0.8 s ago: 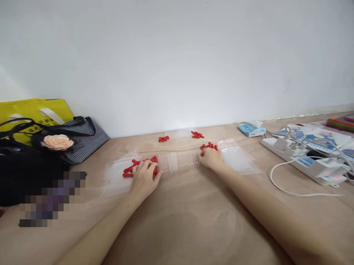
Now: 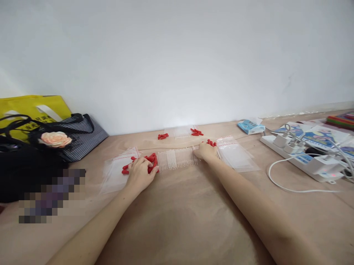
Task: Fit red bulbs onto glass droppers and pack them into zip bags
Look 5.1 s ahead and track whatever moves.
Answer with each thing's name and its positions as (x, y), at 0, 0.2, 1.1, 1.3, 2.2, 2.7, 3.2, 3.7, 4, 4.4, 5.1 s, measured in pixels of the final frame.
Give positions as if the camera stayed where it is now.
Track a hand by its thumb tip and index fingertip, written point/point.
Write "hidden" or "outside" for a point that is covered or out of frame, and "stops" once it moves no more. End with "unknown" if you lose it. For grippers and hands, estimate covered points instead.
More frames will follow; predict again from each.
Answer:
red rubber bulb: hidden (150, 168) (178, 183) (176, 180) (174, 177) (179, 182) (179, 185) (178, 179) (189, 153) (204, 147) hidden
glass dropper tube: (195, 156) (197, 157) (190, 175) (191, 173) (186, 177) (189, 181) (189, 183) (188, 179) (198, 161) (209, 154) hidden
left hand: (157, 167)/(152, 169) (155, 165)/(151, 169) (179, 185)/(183, 182) (178, 181)/(179, 182) (179, 177)/(180, 179) (182, 182)/(182, 186) (183, 184)/(183, 188) (180, 180)/(182, 181) (172, 179)/(172, 168) (173, 180)/(174, 179) (174, 181)/(174, 182)
right hand: (198, 153)/(201, 148) (198, 151)/(201, 149) (195, 177)/(192, 174) (194, 177)/(189, 174) (191, 182)/(188, 181) (194, 182)/(190, 183) (192, 183)/(189, 184) (192, 181)/(190, 180) (203, 164)/(200, 163) (210, 150)/(211, 149) (197, 152)/(201, 152)

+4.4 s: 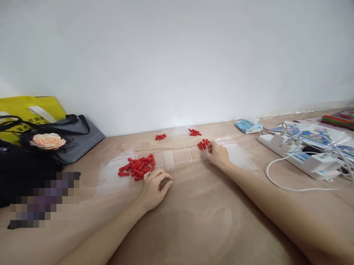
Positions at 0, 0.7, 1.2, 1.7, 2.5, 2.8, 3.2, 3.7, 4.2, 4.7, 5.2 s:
red rubber bulb: hidden hidden (149, 157) (160, 160) (173, 177) (174, 174) (173, 174) (172, 178) (175, 184) (175, 181) (195, 148)
glass dropper tube: hidden hidden (195, 155) (200, 166) (195, 174) (189, 170) (185, 173) (185, 178) (185, 182) (185, 180) (202, 155)
left hand: (170, 181)/(171, 180) (171, 182)/(172, 183) (149, 157)/(151, 159) (161, 163)/(161, 161) (174, 177)/(176, 178) (174, 176)/(177, 174) (175, 176)/(179, 175) (176, 178)/(179, 182) (180, 185)/(180, 189) (179, 183)/(180, 187) (169, 183)/(168, 185)
right hand: (208, 149)/(208, 149) (195, 152)/(198, 152) (194, 151)/(198, 153) (200, 169)/(205, 172) (198, 176)/(195, 176) (193, 173)/(188, 173) (189, 176)/(185, 176) (189, 181)/(185, 181) (189, 182)/(186, 184) (186, 182)/(183, 183) (201, 156)/(199, 154)

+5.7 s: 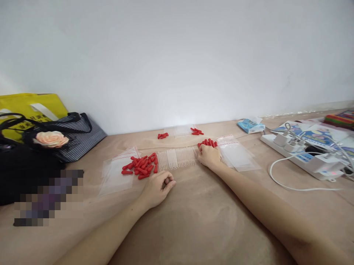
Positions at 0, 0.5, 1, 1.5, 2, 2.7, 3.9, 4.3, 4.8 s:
red rubber bulb: hidden hidden hidden (176, 184) (176, 179) (176, 178) (178, 184) (185, 166) (200, 147)
glass dropper tube: hidden hidden (191, 172) (192, 180) (192, 179) (188, 178) (188, 183) (196, 170) (204, 153)
left hand: (173, 182)/(172, 184) (171, 178)/(169, 181) (157, 170)/(152, 172) (174, 185)/(173, 185) (179, 181)/(180, 182) (181, 179)/(183, 181) (183, 185)/(183, 188) (173, 183)/(173, 177) (171, 184)/(170, 184)
right hand: (201, 151)/(201, 152) (199, 154)/(200, 154) (198, 174)/(199, 175) (200, 179)/(201, 180) (197, 177)/(199, 178) (193, 180)/(193, 183) (190, 184)/(190, 186) (199, 175)/(198, 176) (205, 151)/(205, 150)

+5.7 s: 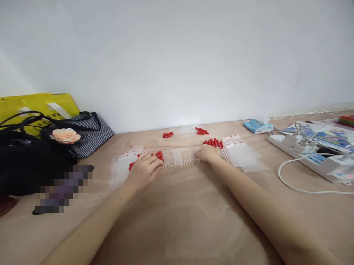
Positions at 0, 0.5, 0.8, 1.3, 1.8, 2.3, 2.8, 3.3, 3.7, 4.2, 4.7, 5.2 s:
red rubber bulb: hidden (150, 167) (170, 168) (178, 179) (180, 175) (182, 175) (181, 176) (183, 182) (184, 184) (183, 182) (206, 145) (206, 145)
glass dropper tube: hidden (203, 156) (208, 164) (201, 169) (197, 173) (195, 174) (193, 178) (194, 180) (195, 183) (194, 181) (212, 154) (210, 153)
left hand: (162, 168)/(162, 170) (148, 166)/(149, 169) (167, 170)/(170, 168) (177, 188)/(183, 180) (181, 177)/(182, 177) (184, 177)/(186, 176) (184, 177)/(186, 180) (187, 182)/(188, 186) (188, 185)/(188, 189) (188, 184)/(189, 185) (178, 180)/(180, 176) (178, 180)/(180, 180)
right hand: (199, 154)/(201, 154) (205, 156)/(208, 160) (213, 167)/(212, 169) (206, 172)/(203, 173) (203, 175)/(201, 177) (201, 177)/(198, 179) (199, 180)/(195, 181) (200, 181)/(197, 183) (198, 182)/(196, 185) (197, 182)/(193, 181) (216, 154)/(213, 155) (211, 148)/(213, 148)

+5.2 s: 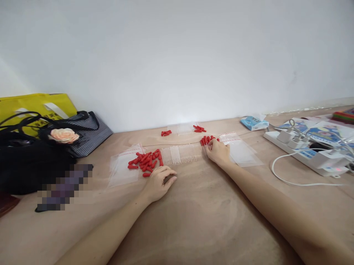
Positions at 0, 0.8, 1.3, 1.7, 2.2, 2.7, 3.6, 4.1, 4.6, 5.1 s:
red rubber bulb: hidden (151, 173) (173, 174) (176, 172) (176, 170) (178, 179) (178, 180) (213, 140) (198, 144) (193, 145)
glass dropper tube: hidden hidden (201, 157) (191, 169) (187, 172) (189, 177) (188, 178) (218, 148) (204, 151) (199, 152)
left hand: (175, 177)/(178, 176) (149, 173)/(148, 175) (172, 174)/(172, 174) (178, 172)/(180, 172) (179, 172)/(181, 172) (182, 179)/(182, 181) (181, 181)/(180, 182) (177, 179)/(179, 176) stops
right hand: (208, 146)/(210, 145) (194, 151)/(196, 152) (198, 155)/(199, 157) (195, 172)/(191, 170) (191, 176)/(188, 176) (194, 177)/(191, 180) (191, 180)/(191, 180) (213, 145)/(212, 144) (210, 148)/(209, 146) (198, 150)/(200, 152)

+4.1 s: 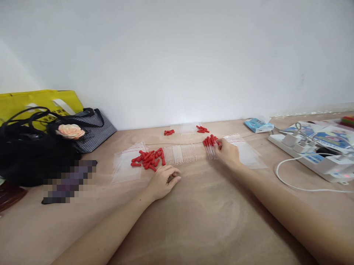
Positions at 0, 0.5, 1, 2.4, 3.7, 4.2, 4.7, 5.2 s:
red rubber bulb: (216, 141) (201, 144) (196, 145) (196, 145) (196, 145) (196, 145) hidden hidden
glass dropper tube: (221, 149) (207, 151) (201, 153) (203, 155) (203, 155) (203, 155) hidden hidden
red rubber bulb: hidden hidden hidden (181, 177) (183, 184) (182, 183) (198, 146) (199, 145)
glass dropper tube: hidden hidden hidden (200, 168) (193, 182) (192, 182) (205, 154) (204, 151)
left hand: (179, 178)/(181, 176) (179, 178)/(180, 176) (179, 177)/(180, 177) (184, 180)/(186, 179) (186, 185)/(186, 187) (187, 184)/(186, 186) (176, 177)/(177, 171) (177, 178)/(179, 176)
right hand: (216, 146)/(215, 144) (212, 149)/(212, 146) (200, 150)/(202, 152) (206, 170)/(200, 169) (197, 182)/(194, 184) (193, 181)/(191, 185) (207, 157)/(205, 159) (202, 147)/(207, 151)

